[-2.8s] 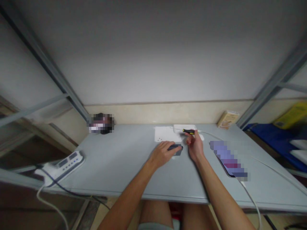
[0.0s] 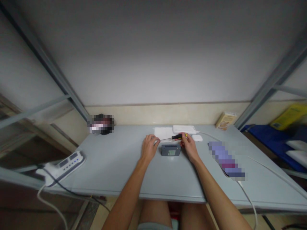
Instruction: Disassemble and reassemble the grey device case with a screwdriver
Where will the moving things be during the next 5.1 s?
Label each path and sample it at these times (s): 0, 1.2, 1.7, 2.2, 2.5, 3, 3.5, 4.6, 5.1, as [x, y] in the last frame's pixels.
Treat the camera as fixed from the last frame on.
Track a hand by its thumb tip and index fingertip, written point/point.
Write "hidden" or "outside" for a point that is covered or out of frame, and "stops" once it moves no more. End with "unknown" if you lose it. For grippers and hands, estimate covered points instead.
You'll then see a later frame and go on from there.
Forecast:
black and yellow screwdriver: [175, 137] [176, 136] [185, 134] stops
left hand: [159, 141]/[160, 140] [160, 141]/[161, 138] [162, 145]/[164, 145] [163, 147]/[164, 145] stops
right hand: [182, 133]/[179, 134] [184, 133]/[181, 133] [196, 130]/[190, 132] stops

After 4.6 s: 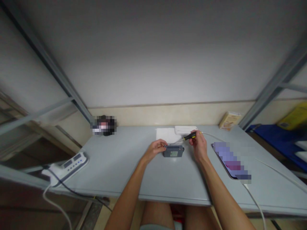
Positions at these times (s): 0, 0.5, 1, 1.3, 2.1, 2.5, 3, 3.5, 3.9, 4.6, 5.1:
black and yellow screwdriver: [187, 137] [187, 137] [187, 137] [187, 137] [183, 139] [177, 138] [177, 137] [185, 135] [186, 136] stops
left hand: [167, 149]/[167, 146] [168, 148]/[167, 146] [168, 148]/[167, 146] [166, 148]/[167, 146] [167, 149]/[166, 146] [167, 149]/[167, 145] [167, 149]/[167, 146] [167, 149]/[168, 148] [167, 151]/[168, 151] [167, 151]/[168, 149] [171, 161]/[169, 150]
right hand: [198, 131]/[192, 133] [197, 131]/[192, 133] [198, 131]/[192, 133] [197, 131]/[191, 133] [192, 132]/[186, 134] [182, 133]/[178, 131] [179, 130]/[179, 130] [194, 130]/[190, 132] [195, 131]/[191, 134] stops

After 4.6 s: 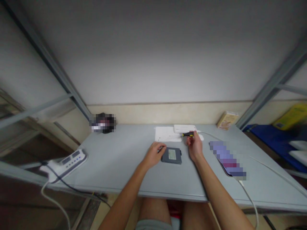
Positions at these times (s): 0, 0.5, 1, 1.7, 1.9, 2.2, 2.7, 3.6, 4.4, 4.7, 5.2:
grey device case: [171, 155] [171, 153] [170, 147] stops
black and yellow screwdriver: [186, 134] [186, 135] [186, 135] [187, 135] [186, 135] [186, 134] [186, 134] [184, 134] [179, 134] [175, 136] [174, 136]
left hand: [166, 149]/[167, 147] [170, 159]/[168, 149] [166, 143]/[166, 147] [165, 139]/[162, 149] [165, 139]/[163, 148] [167, 138]/[164, 148] [155, 135]/[163, 140] [153, 135]/[159, 140] [152, 137]/[154, 139] [153, 140]/[155, 137] [157, 141]/[157, 137]
right hand: [195, 130]/[191, 133] [195, 130]/[191, 133] [195, 130]/[191, 133] [195, 130]/[192, 133] [195, 130]/[192, 133] [195, 129]/[191, 132] [195, 130]/[191, 133] [193, 130]/[190, 131] [188, 131]/[184, 131] [183, 133]/[178, 132] [183, 132]/[178, 132]

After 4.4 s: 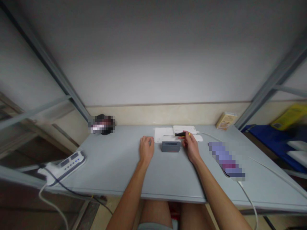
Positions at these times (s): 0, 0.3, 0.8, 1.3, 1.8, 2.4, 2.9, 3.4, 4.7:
left hand: [151, 138]/[154, 140] [153, 141]/[155, 138] [156, 142]/[157, 137] [158, 141]/[159, 141] [157, 141]/[159, 140] [158, 141]/[159, 141] [158, 142]/[159, 142] [160, 144]/[162, 143] [158, 139]/[162, 138]
right hand: [187, 132]/[183, 131] [182, 133]/[177, 133] [182, 133]/[177, 133] [183, 133]/[178, 134] [184, 133]/[178, 134] [183, 133]/[179, 134] [184, 133]/[180, 134] [186, 132]/[181, 134] [190, 131]/[184, 133]

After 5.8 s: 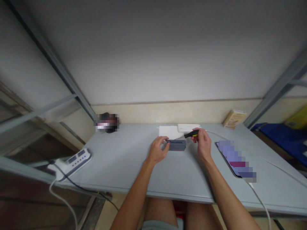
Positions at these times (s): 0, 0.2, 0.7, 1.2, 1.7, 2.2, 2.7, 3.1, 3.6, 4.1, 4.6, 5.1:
black and yellow screwdriver: [188, 135] [186, 135] [177, 130] [184, 130] [181, 131] [175, 135] [176, 136] stops
left hand: [168, 143]/[169, 140] [168, 144]/[169, 140] [168, 144]/[169, 141] [168, 143]/[170, 143] [158, 136]/[162, 136] [157, 141]/[159, 137] [159, 140]/[160, 137] [161, 141]/[162, 139] stops
right hand: [200, 129]/[193, 131] [199, 129]/[192, 131] [181, 123]/[176, 122] [191, 122]/[187, 125] [190, 129]/[186, 128] [181, 133]/[178, 132] [184, 132]/[180, 133] [186, 131]/[181, 133] stops

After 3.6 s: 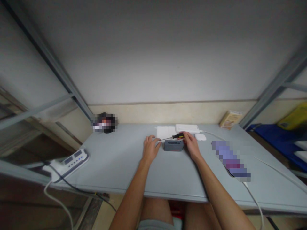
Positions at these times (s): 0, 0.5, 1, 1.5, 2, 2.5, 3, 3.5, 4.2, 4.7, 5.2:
black and yellow screwdriver: [176, 136] [175, 137] [176, 136] [176, 136] [177, 136] [177, 136] [177, 136] [176, 136] [191, 130] [203, 131] [198, 133]
left hand: [160, 142]/[161, 140] [160, 141]/[161, 141] [160, 140]/[160, 140] [160, 140]/[161, 140] [159, 140]/[160, 140] [160, 139]/[162, 139] [160, 139]/[162, 139] [161, 140]/[163, 140] [161, 139]/[165, 136] [163, 141]/[167, 138] [166, 143]/[169, 139]
right hand: [184, 131]/[179, 133] [184, 131]/[179, 133] [184, 131]/[180, 133] [185, 131]/[180, 132] [186, 131]/[181, 132] [186, 131]/[181, 132] [186, 131]/[181, 132] [185, 131]/[180, 132] [205, 128]/[198, 128] [222, 123]/[211, 124] [208, 124]/[203, 127]

